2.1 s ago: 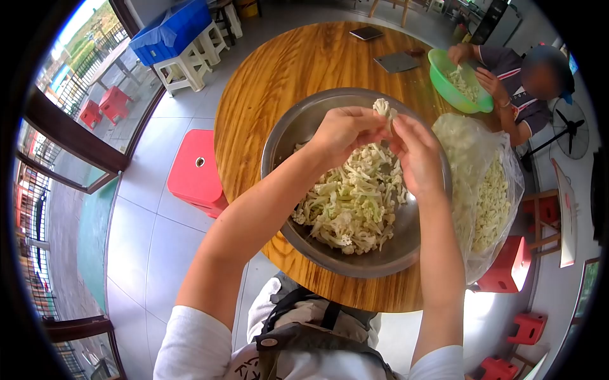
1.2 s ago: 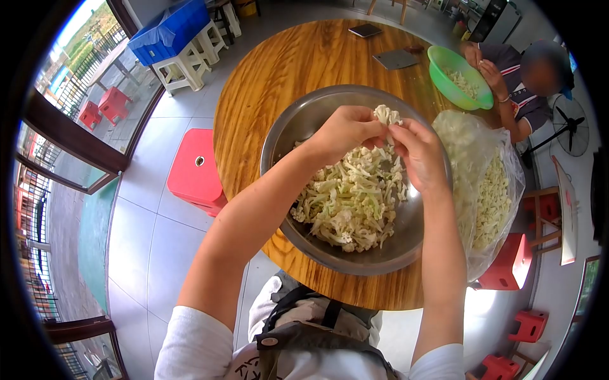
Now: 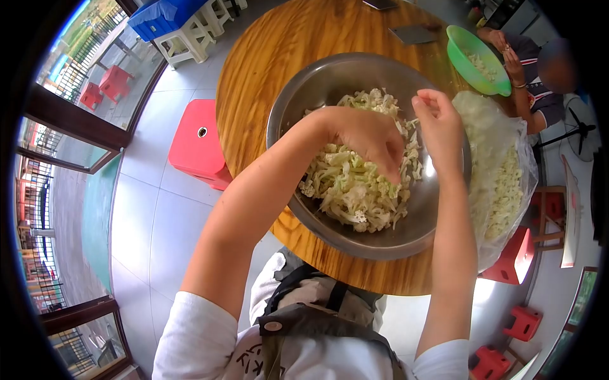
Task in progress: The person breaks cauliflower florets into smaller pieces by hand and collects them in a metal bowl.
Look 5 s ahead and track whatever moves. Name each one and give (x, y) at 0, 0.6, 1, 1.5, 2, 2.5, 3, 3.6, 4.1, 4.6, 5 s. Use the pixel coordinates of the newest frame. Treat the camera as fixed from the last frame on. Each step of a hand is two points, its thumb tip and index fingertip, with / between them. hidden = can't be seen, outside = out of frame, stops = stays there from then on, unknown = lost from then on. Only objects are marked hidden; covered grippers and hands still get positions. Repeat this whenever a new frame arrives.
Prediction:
white cauliflower floret: hidden (377, 194) (407, 149) (404, 84) (404, 86) (407, 86) (403, 87) (400, 84) (399, 84) (403, 83) (403, 80)
left hand: (396, 183)/(387, 171) (383, 189)/(376, 179) (400, 147)/(411, 138) (396, 85)/(392, 72) (392, 86)/(391, 73) (396, 85)/(388, 72) (400, 93)/(397, 95) (396, 89)/(395, 91) (395, 89)/(393, 93) (398, 85)/(398, 92) (400, 90)/(397, 93)
right hand: (417, 99)/(421, 95) (414, 99)/(417, 99) (418, 98)/(418, 97) (424, 90)/(411, 91) (415, 98)/(407, 92) (414, 98)/(409, 99) (409, 101)/(408, 96) (406, 100)/(405, 97) (407, 102)/(411, 93) stops

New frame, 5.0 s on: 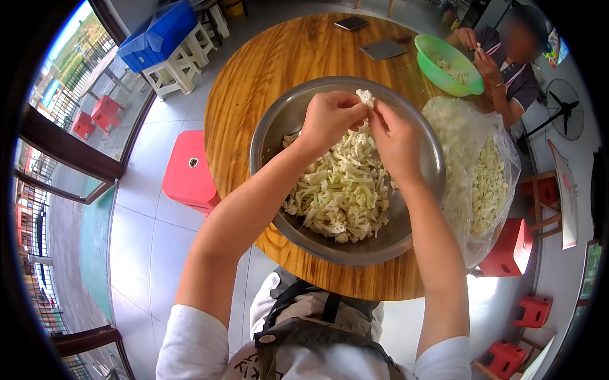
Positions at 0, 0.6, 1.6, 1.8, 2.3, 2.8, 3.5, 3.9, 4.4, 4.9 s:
green-stemmed cauliflower floret: hidden hidden hidden hidden (384, 193) (371, 192) (361, 100) (365, 94) (370, 99) (371, 102)
left hand: (363, 107)/(362, 111) (365, 107)/(365, 111) (389, 160)/(383, 159) (362, 204)/(364, 191) (381, 176)/(379, 176) (379, 172)/(372, 176) (349, 85)/(353, 87) (361, 103)/(351, 86) (366, 110)/(354, 86) (365, 111)/(357, 90)
right hand: (373, 115)/(374, 105) (374, 114)/(373, 112) (400, 92)/(390, 108) stops

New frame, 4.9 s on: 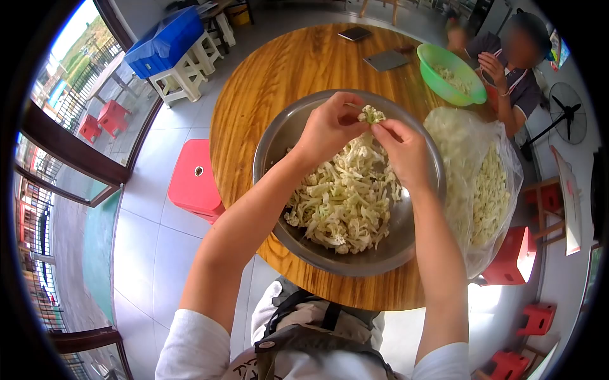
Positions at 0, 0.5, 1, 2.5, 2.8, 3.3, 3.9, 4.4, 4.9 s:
branched white cauliflower floret: hidden hidden hidden hidden hidden hidden hidden (362, 236) (366, 217)
left hand: (365, 125)/(357, 104) (365, 121)/(360, 109) (362, 115)/(357, 105) (317, 89)/(316, 88) (325, 91)/(322, 90) (331, 93)/(328, 94) (331, 97)/(326, 96) stops
right hand: (376, 127)/(375, 129) (378, 125)/(375, 127) (375, 122)/(371, 122) (349, 164)/(346, 152) (350, 243)/(336, 235) (392, 215)/(386, 203) (368, 210)/(364, 206) (366, 244)/(366, 234) (376, 223)/(369, 216)

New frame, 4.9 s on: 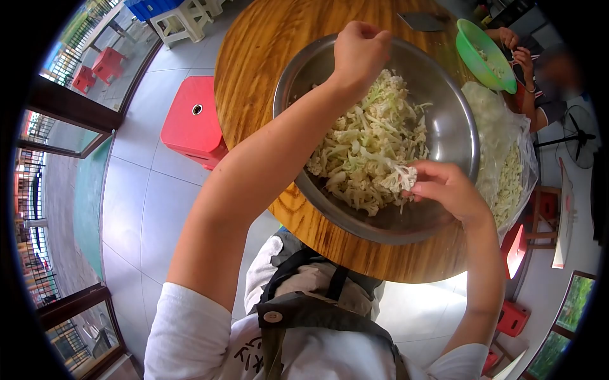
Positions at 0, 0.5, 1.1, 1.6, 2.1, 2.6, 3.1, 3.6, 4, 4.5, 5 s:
handful of cauliflower pieces: hidden hidden hidden hidden hidden hidden (402, 122) (411, 76) (409, 70) (402, 63) (405, 64)
left hand: (386, 37)/(377, 35) (391, 39)/(383, 38) (402, 61)/(400, 56) (389, 195)/(406, 159) (378, 203)/(395, 163) (385, 187)/(393, 166) (424, 120)/(419, 116) (421, 44)/(424, 60) (405, 46)/(412, 55) (402, 42)/(404, 44) (402, 45)/(410, 49)
right hand: (415, 187)/(405, 177) (425, 148)/(414, 140) (400, 213)/(393, 197) (450, 154)/(444, 144) (443, 160)/(441, 147) (445, 159)/(441, 146) (453, 126)/(440, 123) (439, 64)/(428, 58) (435, 63)/(427, 57) (450, 68)/(442, 62) (451, 64)/(441, 59)

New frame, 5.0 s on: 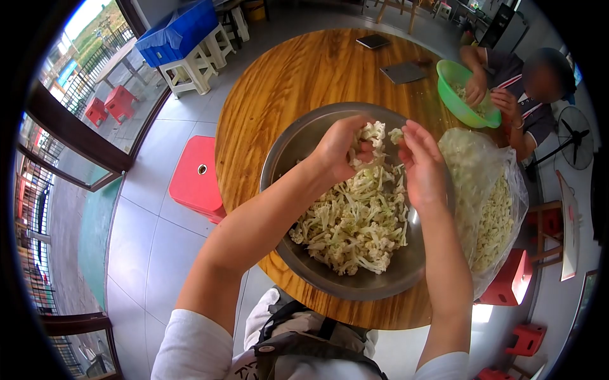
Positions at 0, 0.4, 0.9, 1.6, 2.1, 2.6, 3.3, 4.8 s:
handful of cauliflower pieces: (370, 140) (374, 145) (371, 143) (369, 149) (369, 151) (369, 148) (367, 148) (359, 146)
left hand: (368, 121)/(375, 124) (379, 122)/(390, 128) (373, 115)/(379, 127) (368, 120)/(371, 126) (372, 118)/(373, 126) (376, 117)/(380, 124) (375, 119)/(383, 132) (354, 119)/(368, 132)
right hand: (414, 130)/(407, 125) (407, 133)/(399, 130) (387, 140)/(386, 130) (396, 139)/(399, 128) (393, 142)/(391, 137) (397, 140)/(393, 134) (405, 136)/(403, 128) (393, 143)/(390, 140)

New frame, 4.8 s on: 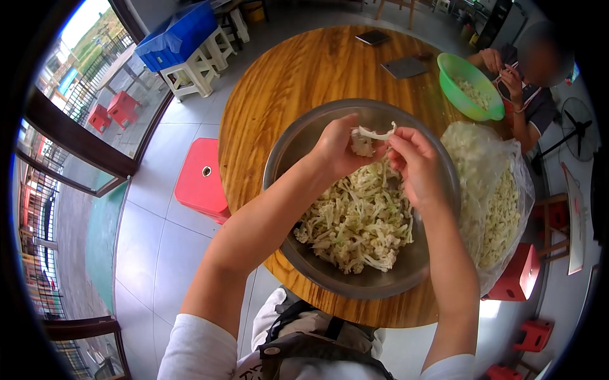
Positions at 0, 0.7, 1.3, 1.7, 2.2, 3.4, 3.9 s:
handful of cauliflower pieces: (362, 142) (373, 148) (368, 144) (365, 135) (375, 123) (381, 142) (388, 138)
long-stemmed cauliflower piece: (378, 134) (381, 134) (405, 133) (401, 134) hidden hidden hidden
left hand: (355, 116)/(370, 128) (380, 148)/(390, 128) (381, 125)/(388, 127) (367, 116)/(378, 116) (377, 118)/(384, 119) (375, 136)/(387, 126) (382, 138)/(386, 123)
right hand: (395, 138)/(392, 135) (386, 146)/(385, 140) (413, 135)/(406, 125) (409, 135)/(404, 128) (407, 130)/(406, 124) (387, 143)/(388, 131) (399, 141)/(394, 130)

